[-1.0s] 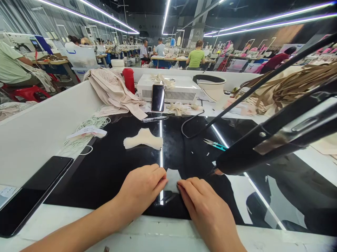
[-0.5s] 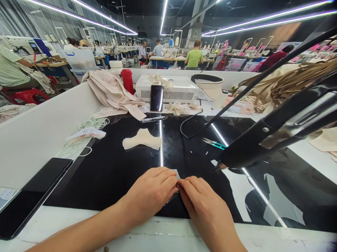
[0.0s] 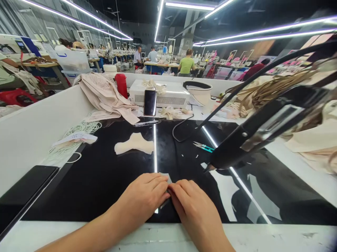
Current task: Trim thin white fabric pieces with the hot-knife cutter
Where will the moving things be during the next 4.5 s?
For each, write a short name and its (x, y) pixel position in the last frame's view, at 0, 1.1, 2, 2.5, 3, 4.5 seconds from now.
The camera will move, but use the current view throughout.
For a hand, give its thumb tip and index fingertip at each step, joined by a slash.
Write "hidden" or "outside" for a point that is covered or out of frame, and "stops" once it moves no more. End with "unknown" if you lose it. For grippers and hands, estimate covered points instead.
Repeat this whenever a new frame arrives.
black hot-knife cutter: (263, 130) (238, 136) (228, 137) (228, 137) (223, 136) (277, 174)
thin translucent white fabric piece: (167, 182) (174, 195) stops
left hand: (170, 194)/(170, 187) (177, 217)/(171, 196) (180, 218)/(172, 199) (181, 217)/(172, 199) (181, 218)/(172, 199) (176, 216)/(174, 199)
right hand: (174, 189)/(169, 191) (204, 148)/(215, 138) (198, 148)/(204, 135) (197, 147)/(205, 132) (191, 149)/(201, 133) (245, 187)/(244, 157)

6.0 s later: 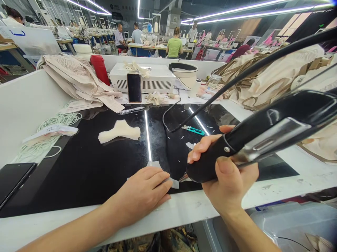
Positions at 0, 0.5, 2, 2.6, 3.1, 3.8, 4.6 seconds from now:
black hot-knife cutter: (261, 139) (257, 139) (253, 144) (184, 131) (157, 129) (160, 130) (197, 127)
thin translucent white fabric piece: (159, 172) (159, 171) (153, 175) (148, 176) (141, 180) (145, 180) (159, 177)
left hand: (171, 195)/(172, 185) (171, 195)/(172, 187) (130, 184)/(137, 174) (132, 184)/(135, 177) (127, 176)/(134, 173) (129, 180)/(139, 179) (147, 192)/(158, 168)
right hand: (217, 156)/(223, 131) (215, 154)/(223, 132) (211, 157)/(220, 134) (153, 148)/(170, 123) (130, 142)/(146, 124) (131, 153)/(150, 126) (167, 135)/(182, 118)

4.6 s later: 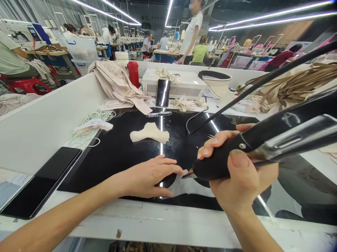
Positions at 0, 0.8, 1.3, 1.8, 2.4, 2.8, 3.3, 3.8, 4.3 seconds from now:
black hot-knife cutter: (269, 143) (253, 144) (242, 164) (242, 165) (259, 156) (279, 144) (266, 138) (267, 148) (272, 165)
thin translucent white fabric piece: (185, 185) (186, 188) (182, 186) (180, 185) (178, 178) (173, 171) (176, 175) stops
left hand: (172, 198)/(185, 175) (178, 212)/(186, 175) (178, 212)/(187, 175) (178, 215)/(186, 180) (165, 179)/(163, 180) (162, 162)/(166, 162) (180, 200)/(182, 172) stops
right hand: (226, 146)/(239, 130) (219, 150)/(232, 134) (222, 166)/(231, 142) (223, 173)/(225, 147) (239, 157)/(249, 139) (231, 148)/(247, 133) (218, 143)/(234, 131) (225, 157)/(235, 139) (241, 172)/(246, 148)

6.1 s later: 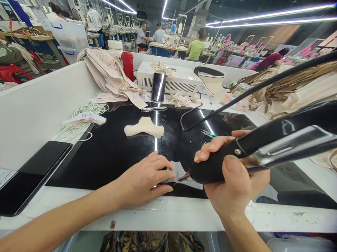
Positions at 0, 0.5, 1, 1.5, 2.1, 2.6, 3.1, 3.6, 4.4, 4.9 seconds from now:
black hot-knife cutter: (266, 143) (264, 147) (268, 144) (260, 155) (256, 152) (256, 154) (288, 149) (282, 146) (304, 148) (285, 147)
left hand: (171, 188)/(177, 182) (169, 189)/(177, 182) (167, 188)/(177, 184) (168, 191)/(180, 185) (167, 194)/(178, 179) (167, 200)/(178, 181) (177, 196)/(184, 181) (177, 196)/(182, 185) (175, 195)/(181, 185) (172, 184)/(181, 179)
right hand: (221, 153)/(236, 135) (221, 156)/(235, 137) (226, 150)/(238, 135) (224, 164)/(234, 142) (220, 159)/(233, 139) (214, 163)/(224, 144) (240, 149)/(261, 137) (234, 147)/(255, 138) (248, 144)/(270, 138) (240, 147)/(254, 137)

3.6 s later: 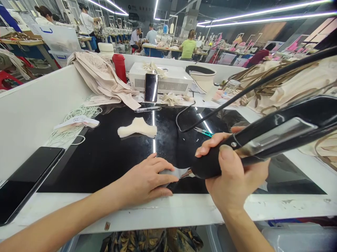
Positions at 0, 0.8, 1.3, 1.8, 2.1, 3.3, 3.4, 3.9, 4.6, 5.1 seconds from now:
black hot-knife cutter: (263, 139) (282, 139) (265, 139) (252, 111) stops
thin translucent white fabric piece: (173, 173) (175, 172) (176, 173) (167, 174) (163, 168) (138, 126) (139, 125) (136, 126) stops
left hand: (172, 194)/(178, 182) (170, 193)/(177, 183) (167, 182)/(176, 177) (162, 167)/(161, 171) (159, 160)/(158, 163) (134, 121)/(137, 119) (134, 120)/(137, 118) (160, 153)/(160, 153) (178, 176)/(181, 179) (209, 185)/(209, 163)
right hand: (219, 143)/(238, 132) (232, 139)/(252, 131) (225, 142)/(238, 132) (195, 170)/(195, 164) (172, 160)/(171, 164) (136, 157)/(137, 157) (146, 179)/(146, 180) (208, 156)/(207, 150) (212, 150)/(205, 155) (220, 151)/(214, 153)

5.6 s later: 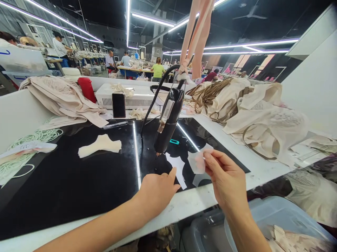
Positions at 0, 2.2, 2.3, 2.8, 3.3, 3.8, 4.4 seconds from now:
thin translucent white fabric piece: (199, 160) (126, 184) stops
thin translucent white fabric piece: (201, 178) (201, 178) (211, 178) (162, 210) (130, 210) (136, 196) (142, 178)
left hand: (174, 187)/(173, 169) (119, 170)/(127, 167) (120, 171)/(127, 167) (135, 193)/(146, 181) (139, 206)/(136, 209) (140, 202)/(135, 204) (131, 172)/(126, 184)
right hand: (205, 153)/(203, 151) (215, 180)/(212, 181) (229, 179)/(226, 179) (177, 196)/(173, 205) (148, 195)/(146, 203) (147, 190)/(149, 197) (163, 175)/(164, 188)

